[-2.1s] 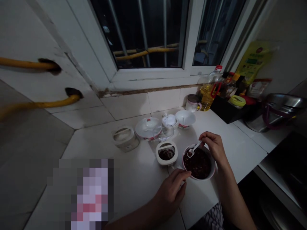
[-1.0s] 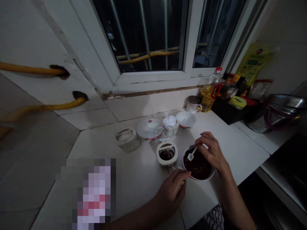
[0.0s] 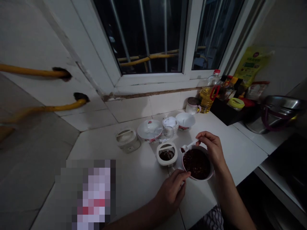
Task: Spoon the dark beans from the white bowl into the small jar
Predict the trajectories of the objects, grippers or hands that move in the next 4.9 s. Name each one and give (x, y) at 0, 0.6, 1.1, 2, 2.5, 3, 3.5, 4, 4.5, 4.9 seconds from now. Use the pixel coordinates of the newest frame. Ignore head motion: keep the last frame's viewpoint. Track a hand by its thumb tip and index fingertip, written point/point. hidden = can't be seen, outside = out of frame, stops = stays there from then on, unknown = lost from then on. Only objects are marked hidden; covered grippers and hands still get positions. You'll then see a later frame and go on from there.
small white plastic spoon: (189, 147) (194, 149) (191, 152) (175, 149) (190, 153) (194, 151) (193, 152) (192, 155) (193, 151) (193, 146)
right hand: (199, 137)/(197, 139) (202, 141)/(198, 144) (201, 142)/(197, 144) (190, 146)/(184, 148) (196, 146)/(191, 150) (202, 141)/(199, 143) (201, 143)/(197, 145) (199, 144)/(196, 146) (202, 141)/(199, 142) (202, 138)/(201, 139)

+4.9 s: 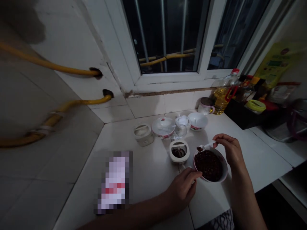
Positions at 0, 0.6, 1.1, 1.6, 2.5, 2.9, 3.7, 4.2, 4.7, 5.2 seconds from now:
small white plastic spoon: (205, 146) (184, 149) (208, 150) (204, 152) (201, 158) (204, 154) (196, 146) (201, 155) (204, 153) (206, 152)
right hand: (216, 140)/(214, 140) (198, 147)/(191, 148) (217, 141)/(212, 145) (213, 144)/(209, 147) (207, 149)/(205, 153) (214, 145)/(211, 146) (210, 142)/(205, 144) (207, 146)/(204, 150) (213, 145)/(209, 146) (214, 143)/(211, 144)

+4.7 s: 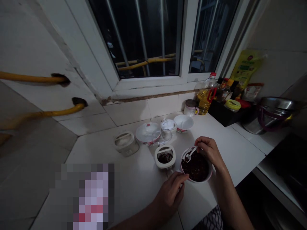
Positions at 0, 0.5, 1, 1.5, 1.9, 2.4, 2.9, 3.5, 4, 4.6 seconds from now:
small white plastic spoon: (190, 154) (192, 153) (171, 155) (188, 159) (189, 156) (191, 153) (191, 151) (190, 156) stops
small jar with cream rim containing dark beans: (165, 157) (165, 157) (165, 157) (165, 157) (165, 157) (165, 157) (165, 157) (165, 157) (165, 157) (165, 151)
left hand: (181, 186)/(191, 176) (181, 185)/(190, 177) (181, 186)/(191, 179) (182, 186)/(192, 177) (183, 188)/(191, 178) (183, 189)/(192, 178) (183, 189)/(191, 178) (181, 185)/(190, 174) (156, 166)/(158, 166) (158, 162)/(165, 152)
right hand: (198, 145)/(195, 147) (199, 143)/(196, 145) (184, 152)/(178, 155) (193, 150)/(189, 154) (197, 146)/(194, 149) (199, 144)/(196, 145) (199, 143)/(196, 144) (198, 146)/(194, 147) stops

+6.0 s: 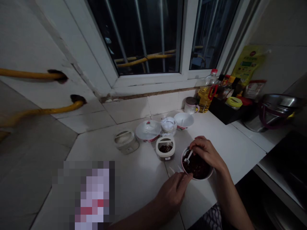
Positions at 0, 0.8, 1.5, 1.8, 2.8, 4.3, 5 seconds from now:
small white plastic spoon: (189, 157) (191, 152) (191, 151) (190, 152) (192, 151) (190, 156) (192, 151)
right hand: (194, 148)/(190, 152) (199, 142)/(196, 143) (198, 141)/(196, 143) (198, 142)/(195, 143) (200, 141)/(196, 145) (197, 146)/(194, 148) (200, 142)/(197, 143)

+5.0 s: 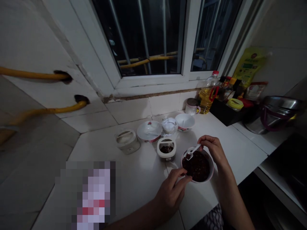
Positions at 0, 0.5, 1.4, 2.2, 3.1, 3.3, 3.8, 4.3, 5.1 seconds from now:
small white plastic spoon: (192, 152) (174, 146) (190, 159) (192, 155) (192, 153) (192, 153) (192, 152) (192, 149) (183, 141)
left hand: (182, 184)/(192, 179) (181, 184)/(192, 178) (182, 183)/(192, 178) (184, 177)/(188, 168) stops
right hand: (201, 143)/(198, 144) (185, 142)/(180, 144) (195, 148)/(192, 152) (200, 146)/(196, 147) (200, 144)/(196, 146) (200, 144)/(196, 146) (201, 143)/(198, 143) (202, 141)/(199, 142) (195, 136)/(192, 136)

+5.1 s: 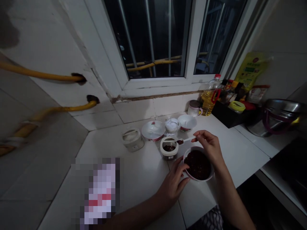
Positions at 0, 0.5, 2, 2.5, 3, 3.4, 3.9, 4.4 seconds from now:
small white plastic spoon: (185, 140) (194, 146) (174, 146) (193, 160) (196, 154) (196, 152) (182, 141) (196, 151)
right hand: (197, 136)/(193, 136) (205, 139)/(201, 141) (187, 147)/(179, 148) (198, 151)/(193, 155) (204, 144)/(200, 146) (205, 143)/(201, 144) (194, 137)/(190, 138) (203, 143)/(199, 147)

